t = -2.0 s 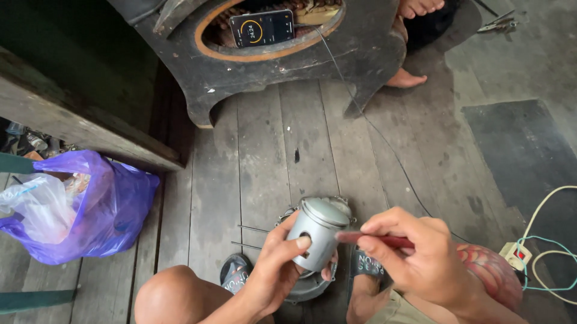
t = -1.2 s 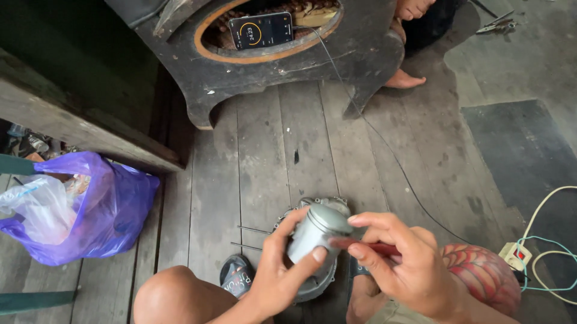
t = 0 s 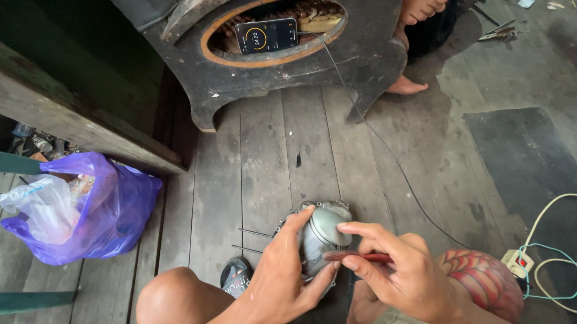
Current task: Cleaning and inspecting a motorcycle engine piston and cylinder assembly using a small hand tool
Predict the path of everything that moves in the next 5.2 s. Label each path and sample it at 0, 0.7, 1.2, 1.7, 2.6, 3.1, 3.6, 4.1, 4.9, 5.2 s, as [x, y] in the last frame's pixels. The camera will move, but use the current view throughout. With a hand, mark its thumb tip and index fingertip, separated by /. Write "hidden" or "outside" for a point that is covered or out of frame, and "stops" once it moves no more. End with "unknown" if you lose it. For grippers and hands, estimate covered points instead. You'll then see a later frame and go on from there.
silver metal piston: [323, 239] [314, 252] [323, 244] [311, 252] [316, 240] [316, 238] [322, 238] [309, 242] [316, 265] [317, 262]
red toothbrush: [362, 257] [369, 263] [358, 263] [367, 262] [363, 252] [358, 257] [364, 243] [373, 243] [363, 267] [356, 284]
left hand: [334, 265]/[309, 211] [326, 274]/[330, 221] [339, 262]/[308, 212] [322, 274]/[330, 223] [335, 262]/[316, 210] [331, 261]/[315, 204] [330, 265]/[322, 214] [335, 264]/[303, 211] [315, 246]/[329, 226] [312, 244]/[327, 224]
right hand: [349, 261]/[343, 229] [353, 273]/[346, 240] [343, 267]/[339, 229] [355, 272]/[343, 238] [353, 258]/[347, 229] [347, 264]/[344, 233] [350, 249]/[346, 223] [357, 247]/[353, 235] [349, 273]/[346, 263] [340, 293]/[340, 284]

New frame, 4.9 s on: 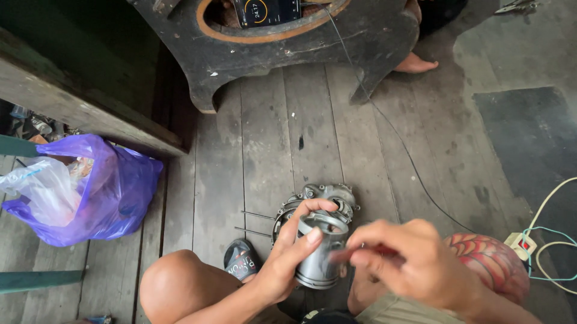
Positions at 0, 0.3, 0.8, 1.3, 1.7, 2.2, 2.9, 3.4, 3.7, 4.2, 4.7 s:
silver metal piston: [320, 251] [321, 249] [317, 241] [321, 234] [325, 234] [320, 216] [314, 225] [328, 242] [328, 255] [300, 223] [306, 237]
red toothbrush: [368, 254] [361, 270] [366, 248] [360, 258] [367, 244] [366, 243] [379, 242] [380, 252] [375, 229] [386, 230] [387, 229]
left hand: [318, 232]/[334, 211] [316, 231]/[331, 209] [318, 223]/[326, 203] [310, 239]/[323, 202] [316, 242]/[326, 205] [323, 222]/[324, 196] [314, 229]/[312, 206] [326, 254]/[336, 226] [320, 266]/[333, 229] [285, 226]/[300, 212] [288, 229]/[311, 220]
right hand: [353, 259]/[351, 249] [344, 279]/[344, 270] [351, 253]/[353, 242] [345, 265]/[345, 257] [353, 252]/[358, 238] [352, 252]/[355, 239] [363, 249]/[366, 242] [363, 259]/[369, 249] [371, 230]/[372, 228] [374, 233]/[379, 225] [374, 236]/[380, 225]

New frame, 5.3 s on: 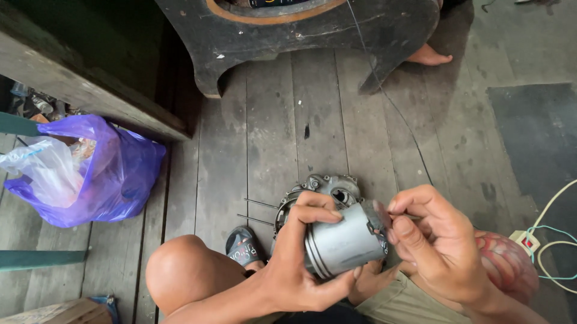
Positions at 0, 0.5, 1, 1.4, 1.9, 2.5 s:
silver metal piston: [344, 241] [334, 241] [340, 242] [348, 246] [312, 219] [320, 215]
red toothbrush: [393, 226] [377, 234] [385, 232] [387, 233] [395, 232] [361, 245]
left hand: [353, 268]/[335, 217] [347, 269]/[321, 219] [347, 269]/[327, 221] [351, 272]/[342, 222] [324, 242]/[310, 190] [311, 220]/[321, 194]
right hand: [399, 223]/[392, 214] [387, 234]/[387, 233] [391, 233]/[388, 228] [385, 235]/[387, 229] [386, 235]/[383, 229] [355, 248]/[360, 236]

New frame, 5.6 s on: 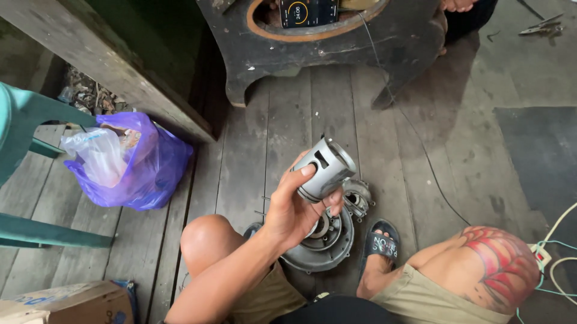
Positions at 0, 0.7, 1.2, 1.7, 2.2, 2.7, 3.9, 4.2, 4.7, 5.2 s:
silver metal piston: [323, 169] [334, 172] [348, 184] [342, 189] [341, 189] [339, 186] [337, 184] stops
red toothbrush: hidden [381, 188] [386, 178] [372, 206] [375, 197] [378, 186] [374, 182] [375, 182] [359, 204] [368, 190]
left hand: [313, 168]/[326, 162] [330, 167]/[334, 161] [342, 172]/[360, 171] [340, 173]/[364, 169] [340, 174]/[362, 168] [335, 169]/[358, 165] [332, 165]/[351, 164] stops
right hand: [562, 129]/[539, 101] [380, 193]/[378, 178] [385, 189]/[381, 177] [380, 209]/[370, 201] [379, 205]/[373, 200] [385, 194]/[380, 185] [374, 192]/[370, 182] [374, 191]/[371, 181] [364, 207]/[359, 195] [367, 200]/[362, 186]

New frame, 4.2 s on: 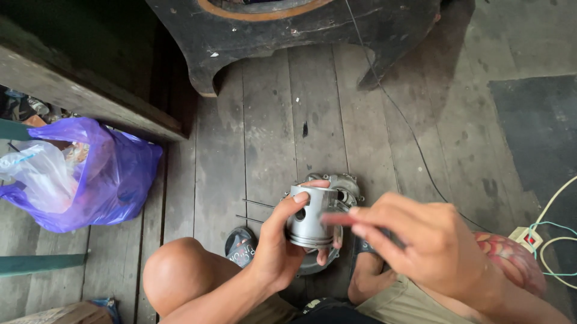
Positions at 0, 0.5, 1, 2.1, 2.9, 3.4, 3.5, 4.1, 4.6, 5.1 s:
silver metal piston: [312, 217] [310, 216] [311, 212] [313, 213] [322, 209] [330, 216] [326, 212] [322, 217] [324, 212] [318, 221]
red toothbrush: [358, 221] [340, 249] [351, 229] [351, 239] [386, 210] [384, 210] [385, 210] [376, 238] [386, 225] [377, 203]
left hand: [307, 196]/[332, 186] [305, 195]/[328, 185] [307, 196]/[327, 183] [311, 200]/[329, 182] [324, 211]/[321, 182] [341, 240]/[304, 172] [338, 238]/[297, 170] [339, 252]/[281, 171] [341, 237]/[301, 172] [342, 251]/[287, 176]
right hand: [357, 231]/[353, 220] [346, 252]/[339, 238] [349, 241]/[342, 225] [352, 244]/[342, 228] [380, 221]/[373, 203] [381, 219]/[378, 206] [380, 219]/[378, 208] [355, 248]/[350, 238] [381, 229]/[377, 216] [384, 212]/[371, 203]

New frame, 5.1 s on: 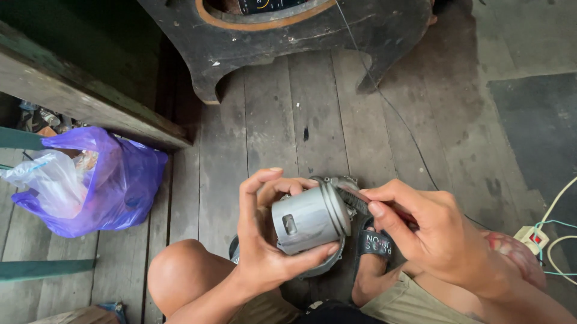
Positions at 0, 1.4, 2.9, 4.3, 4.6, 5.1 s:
silver metal piston: [310, 218] [314, 216] [313, 232] [314, 255] stops
red toothbrush: [370, 201] [363, 204] [363, 228] [364, 248] [360, 253] [366, 256]
left hand: [334, 247]/[279, 176] [327, 227]/[304, 186] [312, 222]/[341, 195] [308, 246]/[339, 219] [309, 246]/[341, 227] [302, 237]/[340, 230]
right hand: [376, 209]/[364, 201] [368, 215]/[355, 207] [351, 236]/[355, 228] [352, 261]/[330, 234] [348, 271]/[327, 239] [349, 273]/[329, 230]

